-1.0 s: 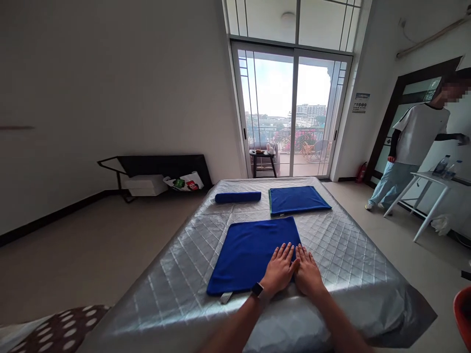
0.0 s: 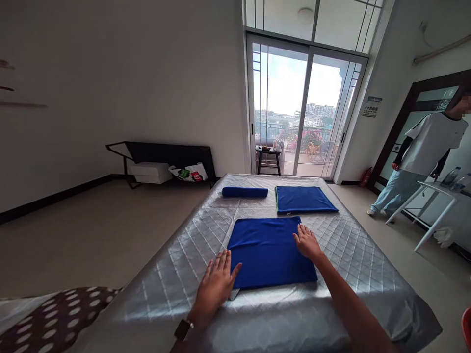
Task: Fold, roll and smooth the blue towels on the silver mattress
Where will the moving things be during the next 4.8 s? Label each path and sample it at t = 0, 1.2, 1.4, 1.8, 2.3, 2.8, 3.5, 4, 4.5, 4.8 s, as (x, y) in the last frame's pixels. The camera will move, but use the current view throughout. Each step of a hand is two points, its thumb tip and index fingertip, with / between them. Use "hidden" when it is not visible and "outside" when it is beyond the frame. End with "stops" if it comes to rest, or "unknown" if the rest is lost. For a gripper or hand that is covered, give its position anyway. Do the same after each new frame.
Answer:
right hand: (294, 235)/(298, 226) (291, 224)/(294, 216) (291, 224)/(295, 217) (292, 225)/(295, 217) (292, 224)/(296, 217) (292, 225)/(295, 217) (292, 224)/(296, 217) (294, 232)/(298, 223) stops

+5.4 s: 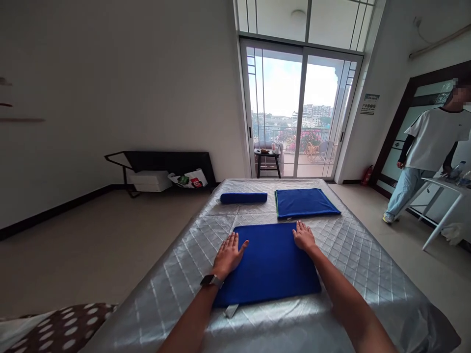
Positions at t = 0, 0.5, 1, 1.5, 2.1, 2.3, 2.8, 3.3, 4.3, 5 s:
left hand: (246, 242)/(236, 234) (295, 235)/(293, 226) (244, 233)/(236, 228) (249, 233)/(240, 226) (253, 246)/(246, 237) (242, 250)/(233, 240) (249, 248)/(238, 239) (289, 259)/(287, 246) (277, 270)/(276, 254) (221, 284)/(227, 271)
right hand: (293, 229)/(297, 220) (294, 231)/(297, 222) (293, 229)/(298, 221) (295, 238)/(299, 229) (294, 238)/(299, 228) (295, 238)/(299, 228) (297, 260)/(301, 246) (298, 260)/(302, 246) (301, 272)/(303, 256) (301, 273)/(303, 257)

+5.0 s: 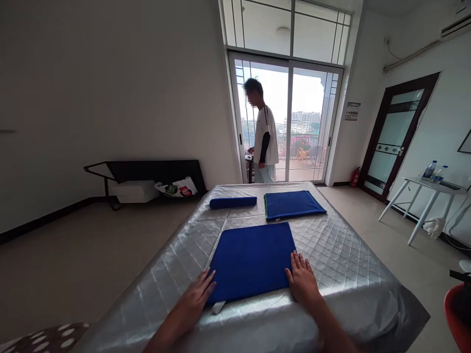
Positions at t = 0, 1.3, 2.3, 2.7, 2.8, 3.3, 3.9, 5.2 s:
folded blue towel with white tag: (254, 258) (255, 254) (288, 188) (290, 191) (291, 202) stops
long blue towel with white tag: (233, 202) (233, 202) (233, 202) (233, 202) (233, 202) (233, 202) (233, 202) (266, 247)
left hand: (209, 286)/(216, 274) (200, 298)/(210, 289) (258, 169)/(257, 172) (270, 201)/(272, 202) (272, 211)/(274, 213) (271, 221)/(274, 220) (236, 249)/(241, 241) (248, 253)/(250, 247)
right hand: (287, 269)/(289, 254) (301, 261)/(297, 261) (323, 168)/(320, 167) (317, 194)/(314, 193) (318, 205)/(314, 205) (320, 212)/(316, 210) (258, 206)/(256, 201) (290, 226)/(297, 217)

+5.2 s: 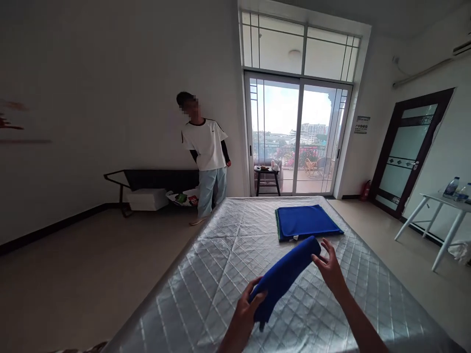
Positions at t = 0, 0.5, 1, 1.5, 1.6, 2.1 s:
long blue towel with white tag: (283, 276) (292, 303) (293, 310) (299, 308) stops
left hand: (266, 285)/(266, 275) (287, 339)/(282, 318) (278, 351)/(280, 338) (294, 348)/(292, 326) (298, 351)/(292, 328) (283, 336)/(281, 342)
right hand: (311, 252)/(317, 240) (289, 336)/(295, 319) (305, 325)/(295, 322) (312, 319)/(299, 315) (310, 322)/(297, 315) outside/(292, 309)

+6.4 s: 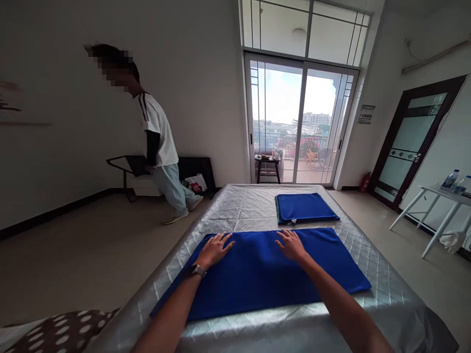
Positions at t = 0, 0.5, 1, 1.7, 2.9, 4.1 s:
left hand: (232, 243)/(231, 235) (220, 246)/(216, 236) stops
right hand: (275, 243)/(276, 236) (293, 237)/(295, 229) (324, 231)/(327, 224) (314, 235)/(318, 227) (323, 232)/(328, 226) (326, 233)/(331, 227)

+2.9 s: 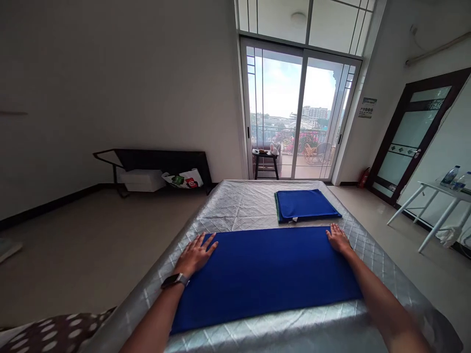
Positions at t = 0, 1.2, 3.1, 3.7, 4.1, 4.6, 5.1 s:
right hand: (326, 230)/(330, 223) (329, 231)/(333, 224) (302, 249)/(306, 235) (310, 264)/(316, 249) (343, 263)/(346, 252) (269, 249)/(272, 237) (328, 231)/(331, 224)

